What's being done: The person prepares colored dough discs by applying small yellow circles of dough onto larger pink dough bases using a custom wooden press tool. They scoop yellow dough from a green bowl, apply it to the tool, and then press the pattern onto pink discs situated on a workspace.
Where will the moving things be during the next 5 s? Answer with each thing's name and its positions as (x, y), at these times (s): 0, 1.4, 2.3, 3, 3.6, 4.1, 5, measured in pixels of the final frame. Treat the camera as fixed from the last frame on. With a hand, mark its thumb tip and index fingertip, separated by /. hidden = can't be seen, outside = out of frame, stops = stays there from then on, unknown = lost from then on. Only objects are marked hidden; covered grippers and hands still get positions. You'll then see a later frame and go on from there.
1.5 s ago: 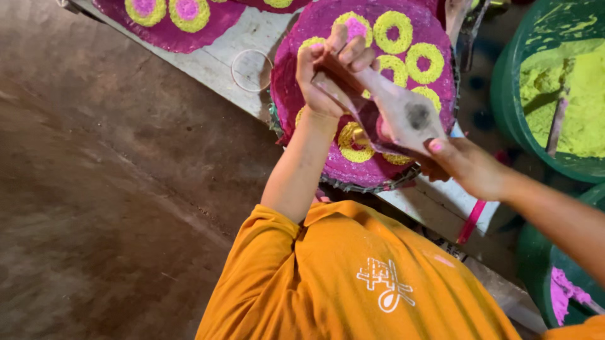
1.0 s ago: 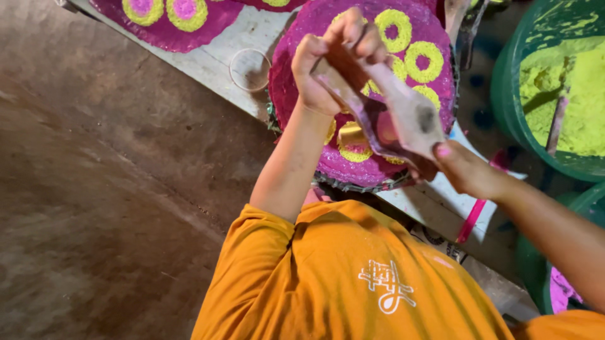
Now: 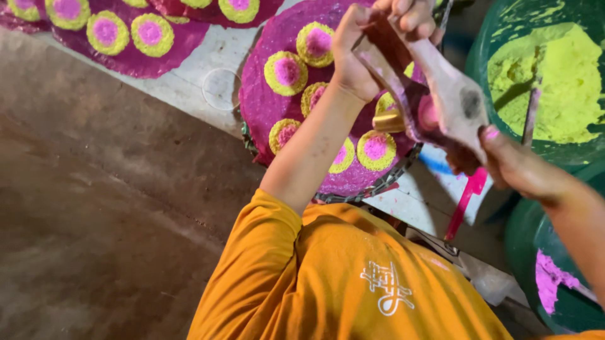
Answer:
wooden press with pink dough: (444, 104) (402, 60) (432, 53) (393, 25) (431, 52) (476, 183) (479, 194)
left hand: (367, 21)/(389, 21) outside outside outside outside (202, 150)/(206, 143) (270, 137)/(272, 123)
right hand: (488, 132)/(449, 152) (429, 79)/(423, 113) (460, 71)/(458, 106) (417, 44)/(420, 53) (451, 114)/(429, 124) (461, 210)/(481, 216) (440, 160)/(450, 148)

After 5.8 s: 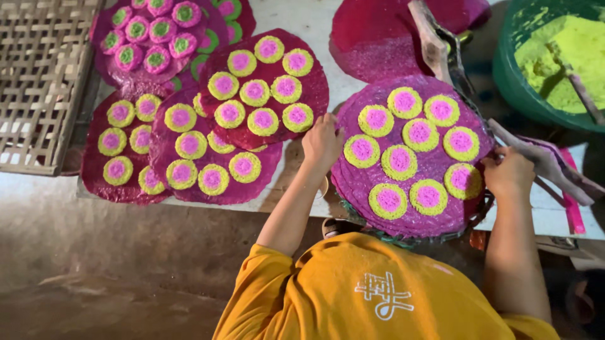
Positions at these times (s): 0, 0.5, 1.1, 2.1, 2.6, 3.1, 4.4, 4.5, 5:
wooden press with yellow dough: (442, 52) (442, 52) (442, 52) (442, 52) (442, 52) (442, 52) (439, 50) (439, 43) (491, 28)
round magenta mesh sheet with yellow and pink discs: (412, 153) (412, 155) (412, 153) (415, 148) (418, 144) (264, 9) (284, 47) stops
left hand: (343, 130)/(334, 122) (342, 134)/(336, 115) (334, 140)/(340, 124) (339, 119)/(333, 111) (352, 115)/(347, 110) (190, 15)/(188, 14) (352, 176)/(341, 158) (355, 183)/(350, 171) (374, 198)/(383, 190)
right hand: (484, 160)/(496, 154) (485, 160)/(490, 158) (483, 141)/(486, 136) (490, 132)/(499, 122) (490, 101)/(492, 101) outside (437, 81)/(463, 70) (437, 74)/(462, 60) (478, 76)/(489, 57)

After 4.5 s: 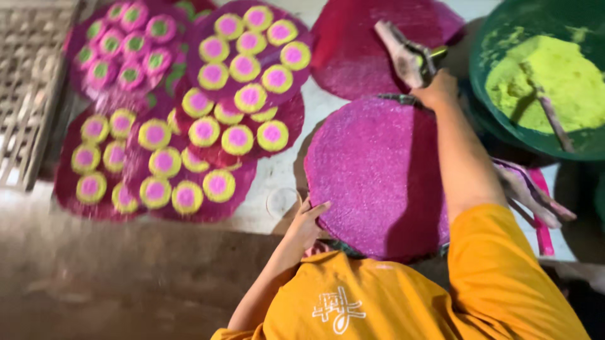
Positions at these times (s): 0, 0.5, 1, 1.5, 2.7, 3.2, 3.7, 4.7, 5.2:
wooden press with yellow dough: (412, 62) (451, 58) (521, 174) (521, 190) (342, 166) (345, 155) (414, 160) (389, 243) (449, 302)
white plastic ring: (284, 204) (284, 204) (284, 204) (296, 198) (327, 185) (327, 185) (331, 185) (353, 137) (353, 137)
left hand: (327, 208)/(324, 193) (349, 219)/(358, 210) (336, 222)/(332, 209) (282, 205)/(276, 201) (266, 135)/(285, 143) (272, 120)/(288, 133) (334, 172)/(318, 142) (372, 257)/(396, 246) (412, 273)/(441, 268)
right hand: (410, 94)/(434, 79) (440, 108)/(450, 88) (491, 227)/(487, 206) (524, 239)/(490, 206) (362, 170)/(389, 197) (363, 164)/(377, 171) (450, 179)/(438, 202) (432, 304)/(453, 263) outside/(543, 324)

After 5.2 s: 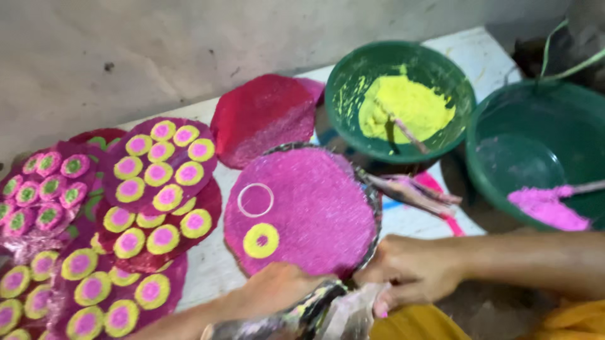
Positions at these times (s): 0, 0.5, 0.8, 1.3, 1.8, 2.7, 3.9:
wooden press with yellow dough: (336, 312) (371, 207) (328, 160) (312, 126) (328, 112) (330, 116) (297, 186)
wooden spatula with yellow dough: (405, 130) (405, 130) (399, 134) (408, 71) (385, 87) (386, 99) (324, 168)
left hand: (313, 298)/(337, 284) (346, 232)/(366, 216) (348, 177)/(346, 172) (331, 133)/(329, 132) (347, 119)/(339, 115) (348, 120)/(340, 115) (309, 191)/(283, 170)
right hand: (382, 322)/(387, 297) (450, 140)/(461, 122) (383, 125)/(400, 104) (427, 73)/(424, 67) (391, 84)/(393, 86) (382, 115)/(380, 109) (340, 165)/(336, 165)

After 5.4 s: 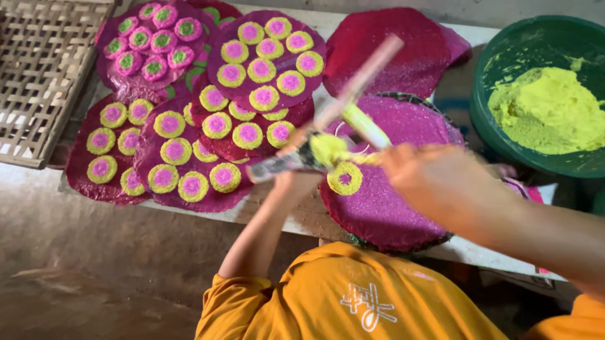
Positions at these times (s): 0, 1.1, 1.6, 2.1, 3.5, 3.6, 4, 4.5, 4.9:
wooden press with yellow dough: (323, 149) (294, 109) (406, 181) (395, 238) (436, 179) (425, 178) (368, 184) (349, 167) (357, 155)
white plastic ring: (353, 138) (353, 138) (353, 138) (353, 138) (341, 180) (342, 182) (332, 180) stops
wooden spatula with yellow dough: (369, 159) (474, 134) (578, 166) stops
left hand: (333, 159)/(319, 142) (312, 125)/(309, 120) (385, 215)/(402, 195) (398, 263)/(408, 244) (338, 204)/(340, 202) (340, 208)/(343, 198) (274, 125)/(308, 116) (272, 125)/(285, 131) (291, 113)/(302, 121)
right hand: (411, 176)/(402, 165) (490, 161)/(486, 150) (512, 147)/(471, 93) (397, 254)/(398, 234) (423, 239)/(413, 210) (420, 234)/(409, 211) (412, 192)/(401, 223) (377, 177)/(395, 208) (381, 168)/(395, 189)

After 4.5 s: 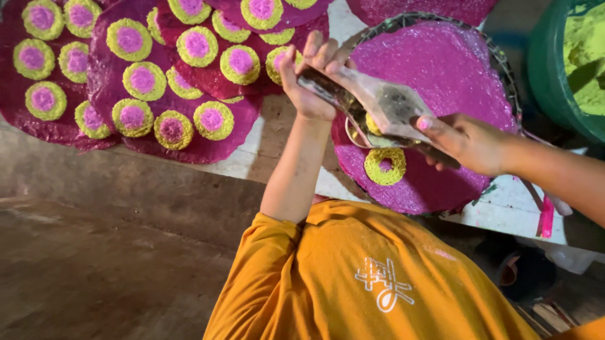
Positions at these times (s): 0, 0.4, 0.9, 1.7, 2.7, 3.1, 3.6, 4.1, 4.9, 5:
wooden press with yellow dough: (389, 111) (403, 97) (432, 119) (560, 121) (415, 70) (402, 52) (501, 49) (591, 124) (493, 241) (492, 260)
white plastic ring: (366, 128) (366, 128) (366, 128) (385, 83) (385, 89) (385, 89) (382, 90) (409, 65) (489, 76) (489, 76)
left hand: (290, 50)/(308, 60) (316, 30)/(332, 44) (347, 64)/(372, 66) (377, 113)/(385, 39) (317, 2)/(344, 26) outside/(336, 3) (401, 83)/(370, 48) (407, 91)/(385, 22) (456, 264)/(495, 222) (462, 269)/(497, 227)
right hand: (422, 124)/(431, 158) (432, 114)/(438, 137) (467, 130)/(470, 160) outside/(518, 160) (445, 73)/(458, 108) (433, 63)/(432, 79) (552, 83)/(502, 105) (591, 193)/(525, 163) (550, 273)/(533, 221) (555, 285)/(530, 245)

